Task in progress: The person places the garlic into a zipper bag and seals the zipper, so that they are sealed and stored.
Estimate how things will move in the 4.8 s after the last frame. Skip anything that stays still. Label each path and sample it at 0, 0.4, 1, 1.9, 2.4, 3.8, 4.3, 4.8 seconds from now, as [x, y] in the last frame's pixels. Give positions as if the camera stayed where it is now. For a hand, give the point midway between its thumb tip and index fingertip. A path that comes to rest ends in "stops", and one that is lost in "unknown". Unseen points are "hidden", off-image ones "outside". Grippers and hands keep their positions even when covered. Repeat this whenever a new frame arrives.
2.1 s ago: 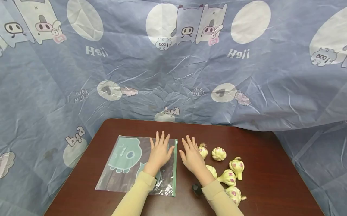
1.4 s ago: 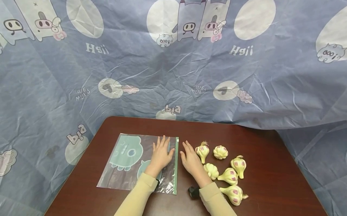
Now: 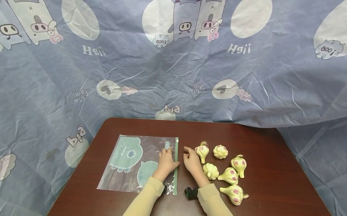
clear zipper bag with green cartoon print: [141, 163] [141, 163] [140, 163] [142, 162] [141, 162] [143, 158] [144, 158] [146, 158]
left hand: [180, 156] [177, 156] [173, 154] [170, 151] [171, 153] [162, 148] [165, 147] [167, 146]
right hand: [189, 151] [185, 151] [178, 152] [180, 153] [179, 157] [179, 162] [179, 156] [200, 154]

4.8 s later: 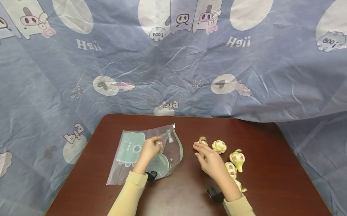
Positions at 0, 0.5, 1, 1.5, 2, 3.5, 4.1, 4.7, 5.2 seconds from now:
garlic bulb with purple marks: [237, 158] [237, 158] [237, 158] [237, 158] [237, 158] [235, 156] [242, 155] [232, 146] [190, 143]
right hand: [199, 151] [233, 149] [247, 153] [245, 155] [243, 156] [239, 154] [249, 153] [237, 143] [195, 140]

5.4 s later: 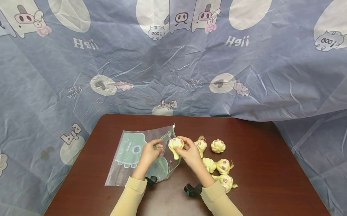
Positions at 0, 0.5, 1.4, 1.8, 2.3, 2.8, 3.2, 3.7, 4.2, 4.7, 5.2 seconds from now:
garlic bulb with purple marks: [176, 145] [171, 151] [170, 153] [168, 154] [164, 159] stops
right hand: [180, 143] [174, 149] [173, 153] [173, 151] [178, 148] [209, 145] [237, 155] [238, 168] [232, 176] [229, 180] [229, 180]

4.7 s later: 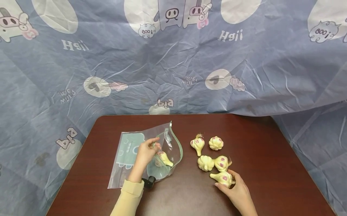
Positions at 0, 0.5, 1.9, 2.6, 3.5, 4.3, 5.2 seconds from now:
garlic bulb with purple marks: [224, 179] [225, 180] [190, 144] [173, 143] [167, 150] stops
right hand: [227, 177] [227, 177] [193, 142] [176, 141] [169, 149] [176, 149] [229, 149]

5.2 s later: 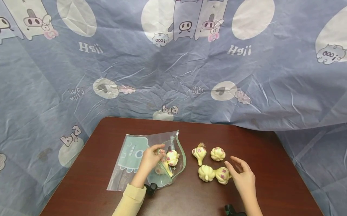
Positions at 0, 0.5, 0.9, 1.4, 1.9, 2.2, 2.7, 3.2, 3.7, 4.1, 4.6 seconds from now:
garlic bulb with purple marks: [222, 175] [222, 175] [222, 174] [223, 174] [226, 167] [217, 158] [194, 154] [182, 160] [179, 162] [174, 159] [171, 160]
right hand: [233, 159] [230, 167] [225, 172] [225, 172] [227, 165] [219, 157] [196, 153] [183, 160] [180, 162] [176, 159] [173, 160]

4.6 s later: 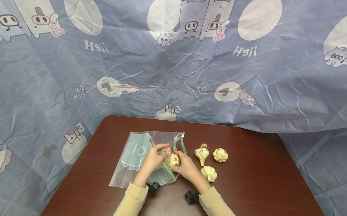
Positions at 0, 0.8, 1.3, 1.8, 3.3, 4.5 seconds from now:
pale garlic bulb: [209, 174] [209, 174] [208, 174] [208, 173] [205, 168] [182, 150]
right hand: [175, 160] [177, 161] [195, 155] [214, 163] [207, 168] [184, 151]

